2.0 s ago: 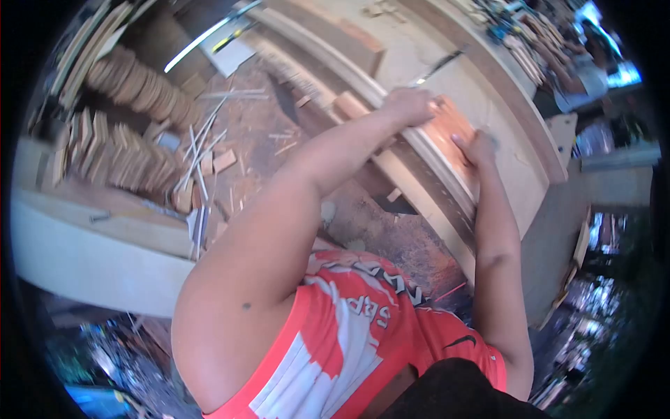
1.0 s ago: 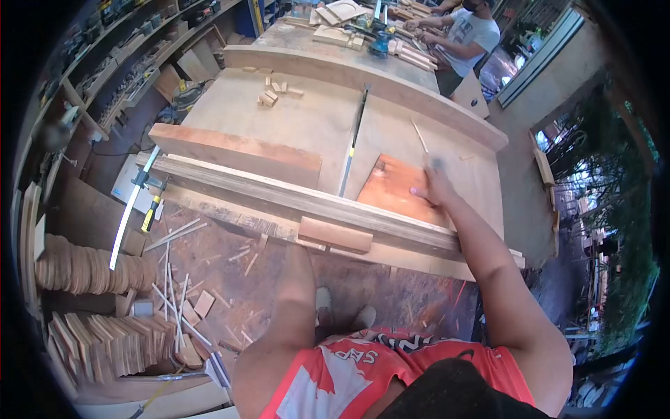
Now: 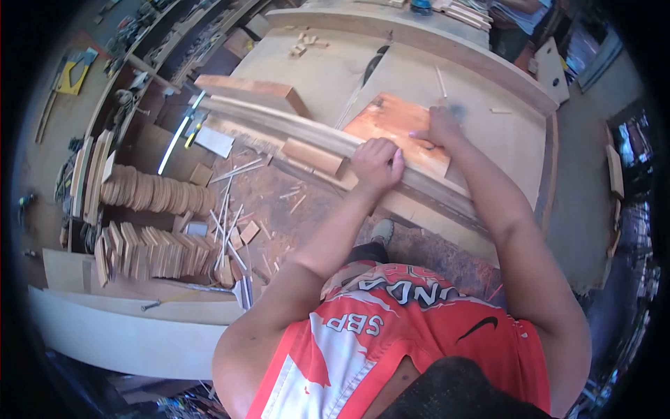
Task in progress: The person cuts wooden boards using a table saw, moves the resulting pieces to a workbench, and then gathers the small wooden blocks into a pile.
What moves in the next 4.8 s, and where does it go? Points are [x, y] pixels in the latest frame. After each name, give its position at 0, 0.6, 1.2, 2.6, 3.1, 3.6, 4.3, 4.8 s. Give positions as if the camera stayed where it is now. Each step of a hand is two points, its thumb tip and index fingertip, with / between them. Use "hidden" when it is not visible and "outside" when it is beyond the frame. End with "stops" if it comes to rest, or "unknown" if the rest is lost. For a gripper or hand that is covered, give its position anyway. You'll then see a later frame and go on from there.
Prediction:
orange wooden board: [400, 128] [398, 119] [406, 110] [404, 133] [439, 131] [463, 167] stops
plywood crosscut sled: [356, 96] [357, 88] [364, 82] [350, 106] [350, 106] [352, 96] stops
left hand: [399, 148]/[394, 150] [397, 152]/[391, 154] [400, 153]/[390, 151] [271, 174]/[280, 174] [250, 77]/[245, 67] [268, 72]/[266, 77] [250, 104]/[250, 109] [252, 101]/[250, 105]
right hand: [411, 134]/[433, 111] [412, 132]/[436, 110] [421, 130]/[440, 104] [415, 132]/[431, 112] [456, 107]/[466, 115] [453, 190]/[461, 166] [362, 186]/[372, 183] [306, 143]/[316, 144]

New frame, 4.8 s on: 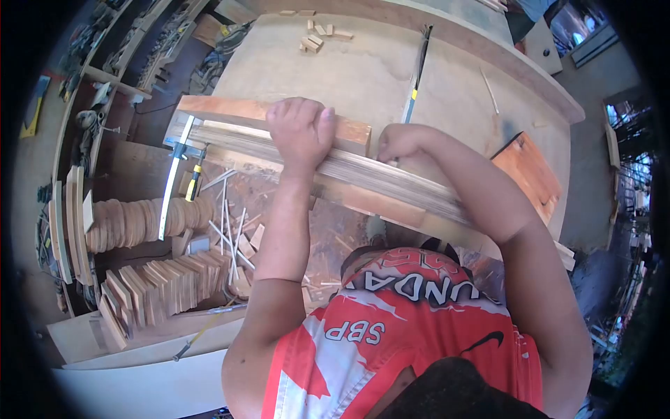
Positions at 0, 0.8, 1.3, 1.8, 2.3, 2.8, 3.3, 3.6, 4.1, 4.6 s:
orange wooden board: [529, 173] [529, 173] [529, 173] [529, 173] [529, 173] [516, 174] [460, 157] [458, 155] [464, 138] [464, 126]
thin wooden strip: hidden [418, 177] [388, 167] [392, 165] [392, 165] [392, 165] [392, 165] [392, 165] hidden hidden
longer thin wooden strip: hidden [452, 192] [454, 193] [457, 195] [432, 182] [442, 184] [452, 187] [452, 187] hidden hidden
left hand: [330, 107]/[321, 110] [331, 106]/[325, 111] [329, 106]/[323, 110] [333, 105]/[326, 108] [330, 105]/[323, 110] [330, 105]/[324, 108] [330, 104]/[327, 108] [329, 102]/[324, 106] [327, 114]/[321, 113] [353, 176]/[353, 176]
right hand: [382, 154]/[390, 153] [462, 193]/[459, 190] [410, 174]/[407, 171] [483, 203]/[482, 199] [454, 187]/[454, 184] [532, 175]/[547, 163] [479, 151]/[497, 131] [476, 152]/[489, 126] [476, 140]/[488, 117] [481, 141]/[487, 123]

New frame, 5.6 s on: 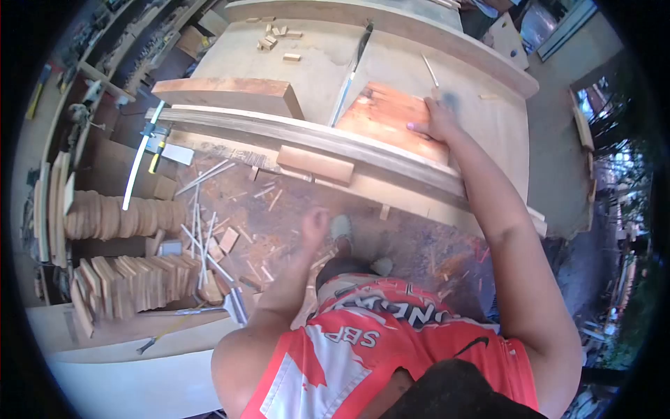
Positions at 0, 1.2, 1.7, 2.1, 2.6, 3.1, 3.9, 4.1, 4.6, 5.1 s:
orange wooden board: [393, 120] [398, 110] [397, 104] [395, 99] [394, 112] [395, 113] [398, 112] [443, 122] [456, 144] [456, 144]
plywood crosscut sled: [350, 76] [353, 84] [357, 81] [354, 78] [340, 105] [344, 96] [355, 80] [344, 93] [345, 92] [343, 88]
left hand: [326, 205]/[326, 209] [414, 142]/[403, 146] [415, 146]/[401, 148] [415, 146]/[401, 148] [413, 150]/[401, 151] [275, 166]/[281, 161] [406, 182]/[407, 170] [415, 170]/[408, 146] [407, 182]/[398, 150] [372, 190]/[367, 173]
right hand: [410, 126]/[427, 98] [409, 124]/[432, 95] [415, 123]/[433, 97] [420, 122]/[433, 94] [415, 124]/[427, 95] [419, 127]/[428, 95] [423, 99]/[437, 95] [470, 109]/[477, 109] [456, 201]/[463, 170] [425, 210]/[422, 185]

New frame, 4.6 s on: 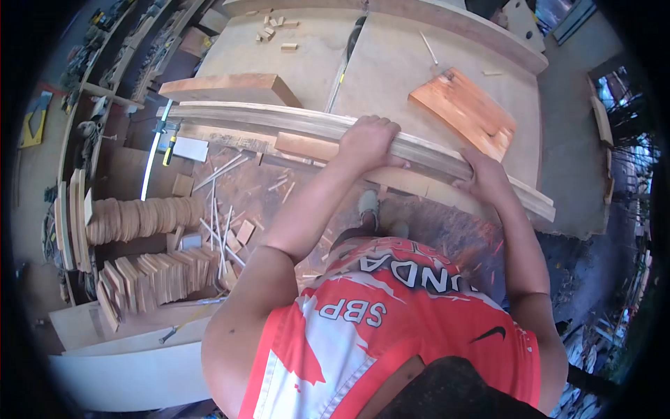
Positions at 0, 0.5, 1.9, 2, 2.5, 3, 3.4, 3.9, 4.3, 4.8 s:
orange wooden board: [465, 111] [465, 111] [465, 111] [465, 111] [465, 111] [465, 111] [465, 111] [465, 111] [458, 134] [410, 132]
thin wooden strip: hidden [345, 139] [313, 141] [304, 140] [291, 127] hidden hidden hidden hidden hidden
longer thin wooden strip: hidden [382, 166] [382, 166] [382, 166] [382, 166] [382, 166] [350, 161] [309, 151] [333, 154] [333, 154]
small wooden block: hidden [305, 130] [215, 98] [215, 96] [216, 97] [225, 103] [224, 101] [223, 100] [221, 99] hidden
left hand: [405, 164]/[393, 133] [364, 174]/[358, 158] [224, 84]/[230, 87] [225, 82]/[229, 86] [224, 83]/[227, 86] [238, 88]/[236, 92] [238, 89]/[237, 90] [238, 89]/[236, 88] [234, 85]/[235, 84] [229, 85]/[232, 86]
right hand: [458, 182]/[463, 150] [420, 192]/[418, 167] [334, 148]/[336, 147] [323, 146]/[324, 145] [297, 133]/[310, 135] [408, 155]/[409, 153] [361, 154]/[362, 152] [317, 144]/[320, 145] [474, 119]/[490, 103] [421, 123]/[438, 98]

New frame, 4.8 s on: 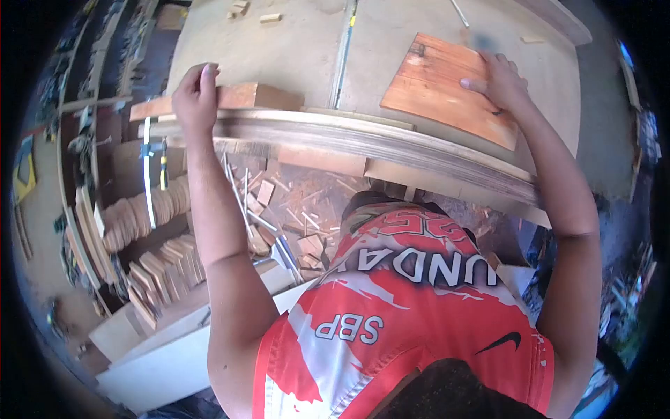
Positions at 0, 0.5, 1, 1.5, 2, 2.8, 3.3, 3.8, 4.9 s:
orange wooden board: [450, 90] [424, 94] [425, 88] [413, 81] [409, 80] [415, 94] [414, 33] [420, 30] [429, 35]
left hand: [209, 63]/[214, 62] [226, 78]/[230, 74] [224, 80]/[234, 72] [225, 80]/[234, 74] [226, 80]/[234, 77] [437, 152]/[428, 150] [450, 81]/[438, 77] [311, 136]/[315, 136] [444, 93]/[437, 94]
right hand: [463, 81]/[480, 50] [428, 79]/[448, 46] [419, 68]/[429, 40] [420, 66]/[428, 40] [415, 70]/[430, 39] [416, 86]/[439, 48] [428, 35]/[441, 5] [430, 30]/[439, 0] [428, 35]/[439, 5]

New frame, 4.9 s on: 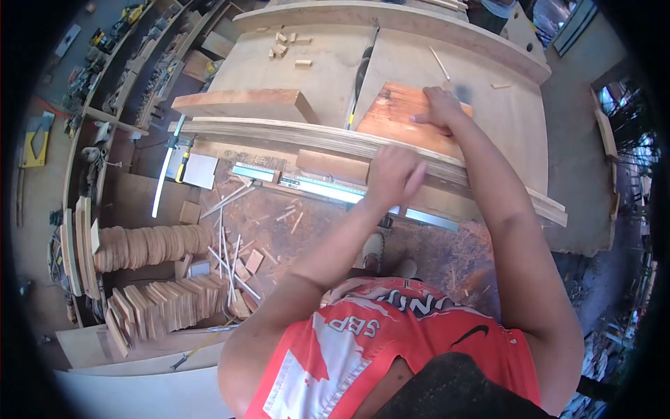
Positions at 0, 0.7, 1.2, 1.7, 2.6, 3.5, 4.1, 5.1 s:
orange wooden board: [412, 118] [414, 116] [413, 97] [414, 123] [414, 132] [460, 119] [412, 115] [412, 115]
plywood crosscut sled: [354, 107] [362, 91] [364, 83] [348, 114] [352, 107] stops
longer thin wooden strip: hidden hidden hidden hidden hidden hidden [327, 178] [365, 188]
left hand: [419, 167]/[414, 168] [432, 151]/[424, 154] [437, 148]/[427, 143] [430, 194]/[420, 189] [295, 218]/[299, 214] [239, 95]/[235, 102] [223, 130]/[222, 136] [224, 129]/[223, 136]
right hand: [413, 119]/[424, 90] [418, 119]/[434, 90] [425, 106]/[434, 81] [420, 123]/[427, 89] [415, 129]/[427, 95] [468, 145]/[477, 144] [330, 172]/[336, 168] [384, 166]/[388, 164]

